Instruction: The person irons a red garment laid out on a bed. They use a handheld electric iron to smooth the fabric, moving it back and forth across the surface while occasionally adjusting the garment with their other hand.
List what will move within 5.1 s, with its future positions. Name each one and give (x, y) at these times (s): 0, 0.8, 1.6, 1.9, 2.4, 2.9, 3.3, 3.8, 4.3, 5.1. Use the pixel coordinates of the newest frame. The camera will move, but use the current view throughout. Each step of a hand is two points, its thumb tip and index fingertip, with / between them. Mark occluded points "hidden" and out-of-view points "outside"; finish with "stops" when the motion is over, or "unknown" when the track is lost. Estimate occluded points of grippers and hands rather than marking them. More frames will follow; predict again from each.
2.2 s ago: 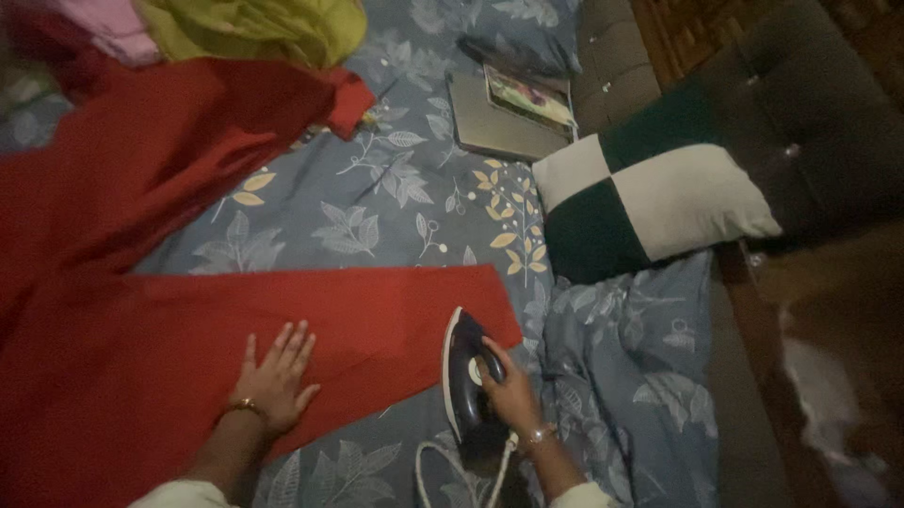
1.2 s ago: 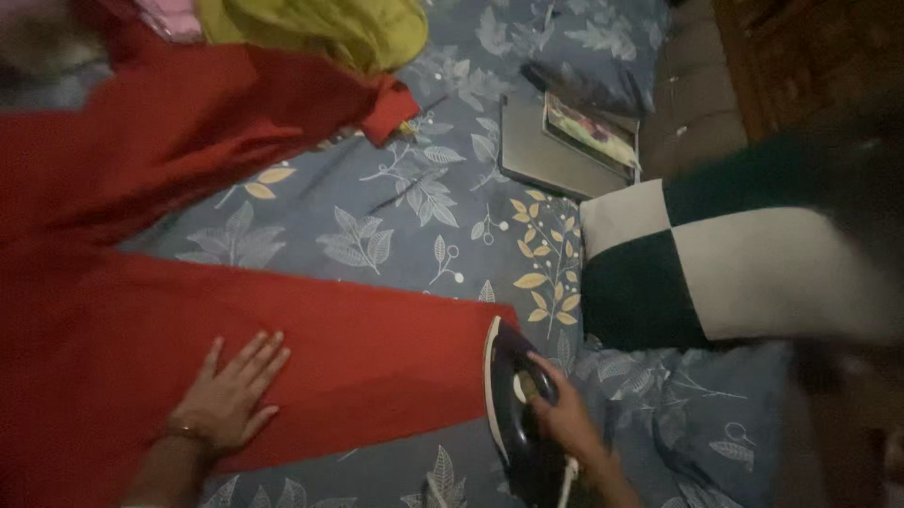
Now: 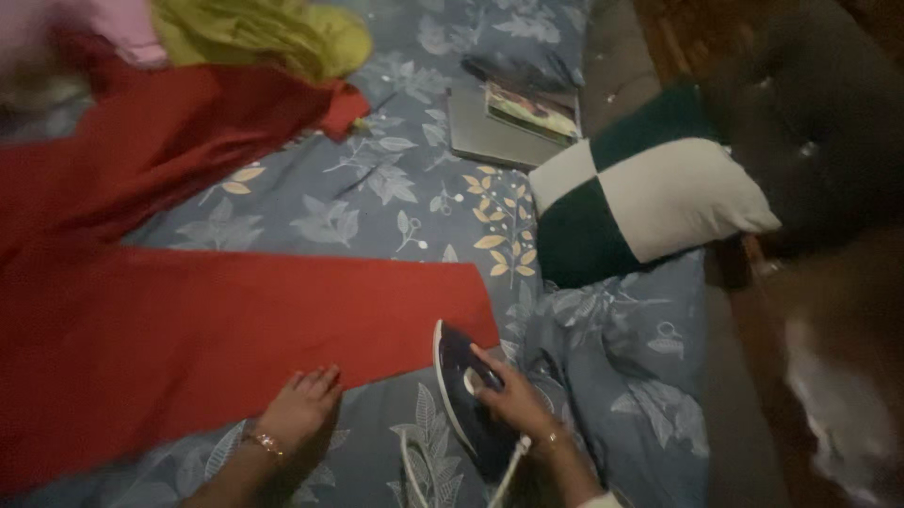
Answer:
dark blue electric iron: (472, 397) (429, 341) (403, 290) (414, 318) (440, 334) (447, 276) (470, 309) (476, 368) (479, 289) (478, 373)
left hand: (330, 402)/(344, 377) (283, 431)/(298, 395) (287, 454)/(291, 407) (285, 449)/(290, 405) (279, 453)/(283, 415) (288, 449)/(288, 409) (282, 451)/(289, 403) (285, 430)/(286, 386) (282, 450)/(281, 404) (277, 433)/(282, 389)
right hand: (477, 396)/(476, 350) (458, 334)/(451, 319) (426, 275)/(421, 260) (439, 313)/(439, 295) (462, 325)/(471, 314) (461, 266)/(473, 259) (470, 297)/(498, 306) (480, 345)/(486, 309) (484, 271)/(485, 246) (480, 357)/(481, 326)

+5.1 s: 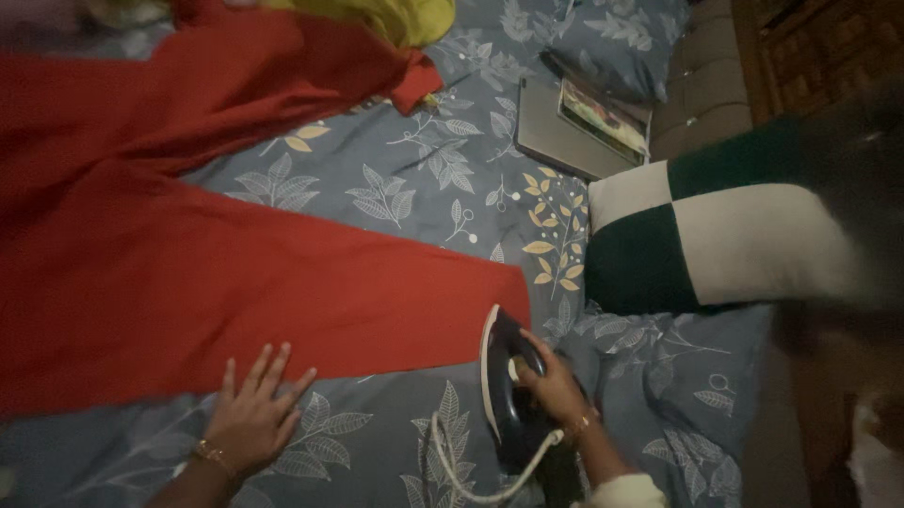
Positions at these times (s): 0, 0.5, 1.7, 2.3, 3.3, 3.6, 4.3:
dark blue electric iron: (511, 381) (519, 319) (486, 329) (488, 313) (520, 317) (534, 327) (477, 360)
left hand: (308, 405)/(319, 361) (368, 391)/(381, 341) (420, 265)/(440, 255) (426, 268)/(449, 258) (424, 270)/(448, 255) (431, 261)/(451, 249) (308, 339)/(288, 293)
right hand: (517, 366)/(522, 332) (522, 305)/(526, 276) (488, 326)/(476, 282) (493, 312)/(489, 275) (526, 307)/(534, 274) (540, 317)/(548, 287) (483, 358)/(482, 320)

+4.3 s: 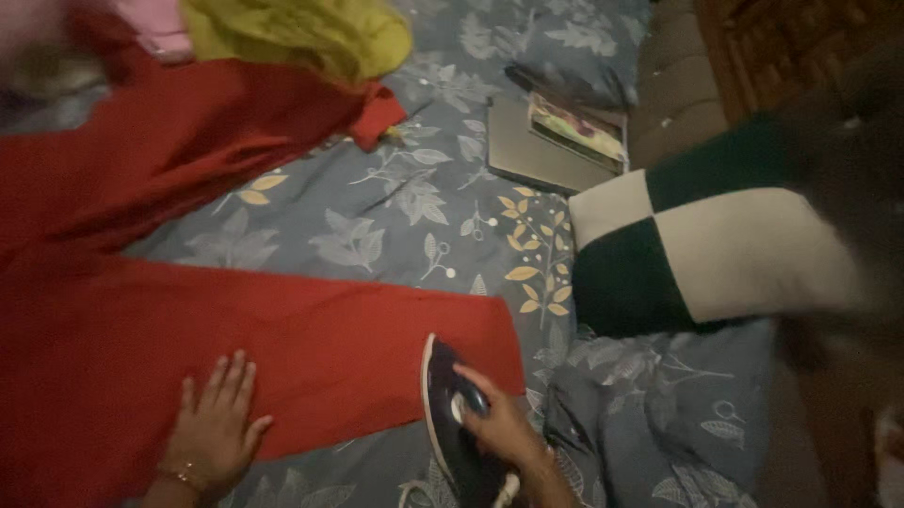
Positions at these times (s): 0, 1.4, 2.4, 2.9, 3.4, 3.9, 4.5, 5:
dark blue electric iron: (456, 413) (378, 354) (426, 370) (472, 439) (490, 365) (512, 406) (494, 425) (458, 389)
left hand: (271, 413)/(247, 364) (258, 447)/(238, 391) (264, 453)/(246, 399) (266, 448)/(246, 393) (271, 452)/(252, 398) (267, 441)/(248, 388) (274, 437)/(257, 383) (394, 358)/(394, 315)
right hand: (461, 411)/(458, 368) (376, 343)/(370, 299) (436, 360)/(432, 320) (489, 437)/(480, 384) (502, 346)/(497, 306) (524, 393)/(529, 351) (492, 412)/(485, 366) (462, 376)/(464, 340)

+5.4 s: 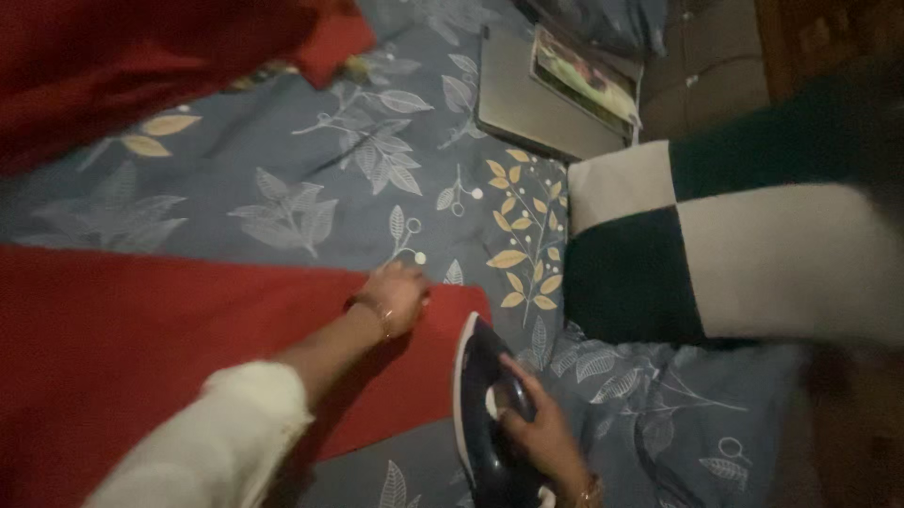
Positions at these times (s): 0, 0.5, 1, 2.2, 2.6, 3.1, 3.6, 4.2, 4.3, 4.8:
dark blue electric iron: (490, 409) (493, 407) (492, 394) (237, 455) (444, 422) outside (159, 496) (371, 479) outside (301, 505)
red trousers: (120, 317) (186, 324) (197, 321) outside stops
left hand: (424, 309)/(421, 299) (472, 288)/(462, 273) (487, 279)/(477, 267) outside outside outside outside outside outside outside
right hand: (504, 414)/(503, 359) (500, 417)/(500, 360) (499, 389)/(505, 336) (241, 450)/(210, 384) (450, 408)/(456, 356) outside/(186, 501) (176, 491)/(125, 429) (381, 473)/(366, 405) outside/(272, 454) (318, 507)/(284, 445)

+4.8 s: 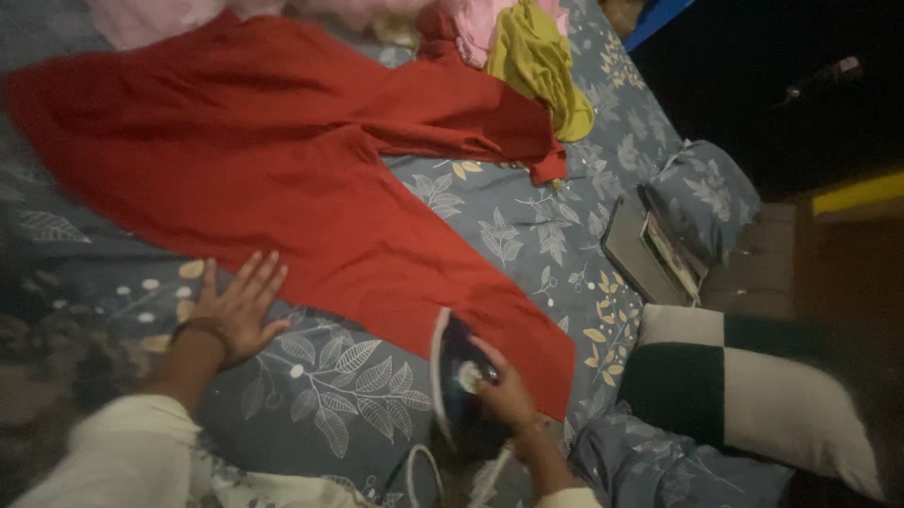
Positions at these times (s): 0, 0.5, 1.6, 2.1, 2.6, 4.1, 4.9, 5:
dark blue electric iron: (463, 378) (422, 372) (601, 480) hidden hidden (396, 313) (381, 339) (391, 345)
red trousers: (322, 176) (322, 176) (322, 176) (315, 163) (340, 203) (367, 191) (386, 176) (386, 176)
left hand: (288, 321)/(283, 267) (284, 317)/(277, 263) (500, 389)/(513, 340) (518, 383)/(524, 364) (498, 435)/(512, 419) (190, 262)/(185, 264) (272, 331)/(304, 296) (287, 335)/(313, 308)
right hand: (474, 384)/(470, 339) (434, 377)/(424, 328) (600, 499)/(623, 479) unknown

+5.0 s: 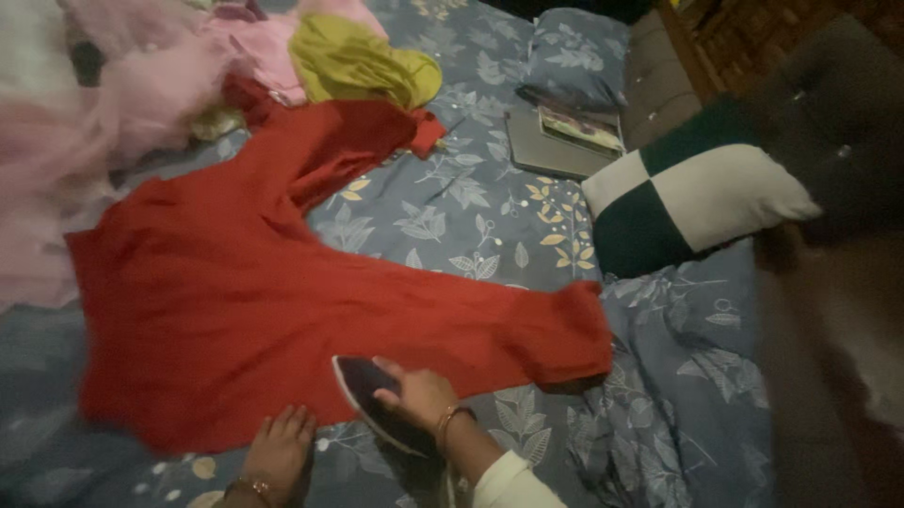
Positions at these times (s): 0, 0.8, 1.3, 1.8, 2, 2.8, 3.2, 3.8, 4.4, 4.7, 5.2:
dark blue electric iron: (379, 401) (547, 370) (435, 401) (361, 297) (374, 294) (419, 310) (377, 282) (498, 343) (395, 341) (414, 315) (383, 275)
red trousers: (275, 278) (294, 299) (271, 286) (271, 286) (271, 286) (271, 286) (271, 286) (271, 286) (252, 260) (245, 251) (255, 236)
left hand: (304, 449)/(311, 412) (329, 456)/(335, 438) (308, 489)/(318, 445) (316, 481)/(307, 440) (319, 485)/(308, 442) (362, 473)/(356, 434) (359, 473)/(350, 431) (344, 464)/(347, 432) (310, 293)/(310, 282) (310, 267)/(309, 268) (312, 260)/(309, 259)
right hand: (381, 393)/(381, 354) (553, 355)/(551, 324) (441, 404)/(423, 374) (355, 286)/(352, 260) (368, 283)/(366, 256) (418, 303)/(409, 277) (371, 272)/(367, 247) (498, 334)/(492, 306) (397, 339)/(394, 309) (420, 320)/(413, 292) (383, 276)/(380, 250)

